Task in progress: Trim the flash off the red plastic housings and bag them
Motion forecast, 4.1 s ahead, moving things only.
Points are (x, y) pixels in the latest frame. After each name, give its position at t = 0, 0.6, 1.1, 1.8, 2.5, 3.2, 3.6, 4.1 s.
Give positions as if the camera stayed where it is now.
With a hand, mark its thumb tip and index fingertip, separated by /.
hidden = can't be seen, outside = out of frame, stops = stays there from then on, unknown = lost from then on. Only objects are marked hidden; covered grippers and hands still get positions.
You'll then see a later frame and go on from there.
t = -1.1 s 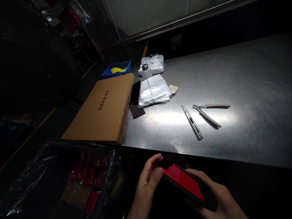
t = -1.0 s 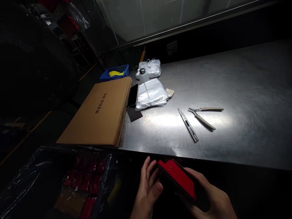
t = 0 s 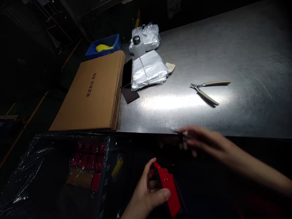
red and black plastic housing: (168, 189) (173, 195) stops
metal utility knife: (185, 139) (196, 184) (198, 185) (208, 180) (202, 185) (201, 182) (201, 184) (204, 184)
left hand: (169, 192)/(155, 159) (178, 201)/(158, 161) (178, 201)/(158, 161) (181, 202)/(159, 161) (179, 200)/(159, 161) (179, 198)/(160, 160) (179, 199)/(160, 161) (181, 199)/(161, 161)
right hand: (186, 138)/(176, 133) (195, 189)/(183, 180) (197, 190)/(185, 182) (198, 184)/(186, 177) (198, 188)/(186, 180) (196, 183)/(186, 173) (197, 188)/(186, 178) (199, 185)/(188, 179)

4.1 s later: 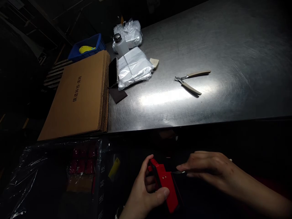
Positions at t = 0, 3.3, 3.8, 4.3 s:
red and black plastic housing: (166, 185) hidden hidden (149, 164)
metal utility knife: (189, 170) hidden hidden (185, 97)

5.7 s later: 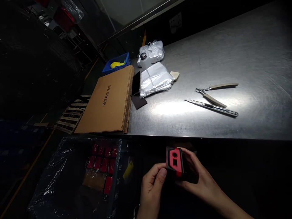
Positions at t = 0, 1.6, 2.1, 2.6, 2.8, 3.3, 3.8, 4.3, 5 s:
red and black plastic housing: (175, 162) (174, 163) (172, 162) (170, 160) (169, 161) (171, 160) (172, 161) (173, 161) (176, 164)
left hand: (165, 167)/(173, 165) (177, 177)/(175, 176) unknown

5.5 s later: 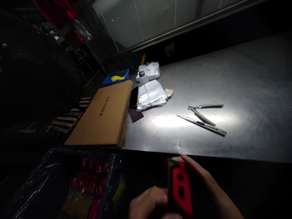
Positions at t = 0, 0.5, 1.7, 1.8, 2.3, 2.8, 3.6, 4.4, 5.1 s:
red and black plastic housing: (180, 186) (177, 169) (168, 180) (168, 180) (170, 172) (172, 172) (175, 177) (176, 178) (172, 178)
right hand: (182, 204)/(181, 162) (175, 186)/(178, 143) (171, 189)/(169, 153) (171, 190)/(169, 154) (171, 187)/(172, 152) (172, 184)/(175, 152) (173, 187)/(181, 155) (176, 187)/(183, 159) (177, 190)/(179, 162)

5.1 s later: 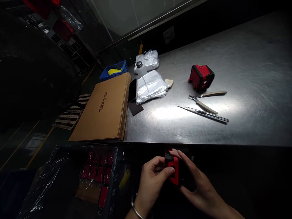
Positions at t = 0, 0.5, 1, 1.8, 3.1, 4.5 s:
red and black plastic housing: (172, 167) (171, 169) (167, 169) (159, 168) (163, 169) (162, 164)
beige-handled flush cutters: (205, 100) (205, 100) (205, 100) (212, 96) (196, 179) (194, 185)
left hand: (176, 167)/(175, 164) (175, 174)/(175, 172) unknown
right hand: (178, 178)/(179, 152) (199, 146)/(194, 132) (202, 102)/(205, 93) (202, 97)/(213, 96) (198, 180)/(189, 168) (198, 182)/(188, 172)

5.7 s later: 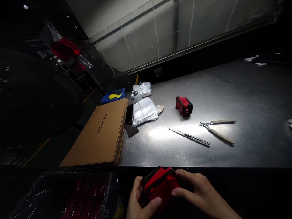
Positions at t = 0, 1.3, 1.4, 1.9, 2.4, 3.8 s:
red and black plastic housing: (160, 187) (145, 168) stops
beige-handled flush cutters: (217, 129) (184, 165) stops
right hand: (174, 184)/(170, 178) (178, 169)/(173, 158) (178, 169)/(173, 158) (179, 168)/(175, 161) stops

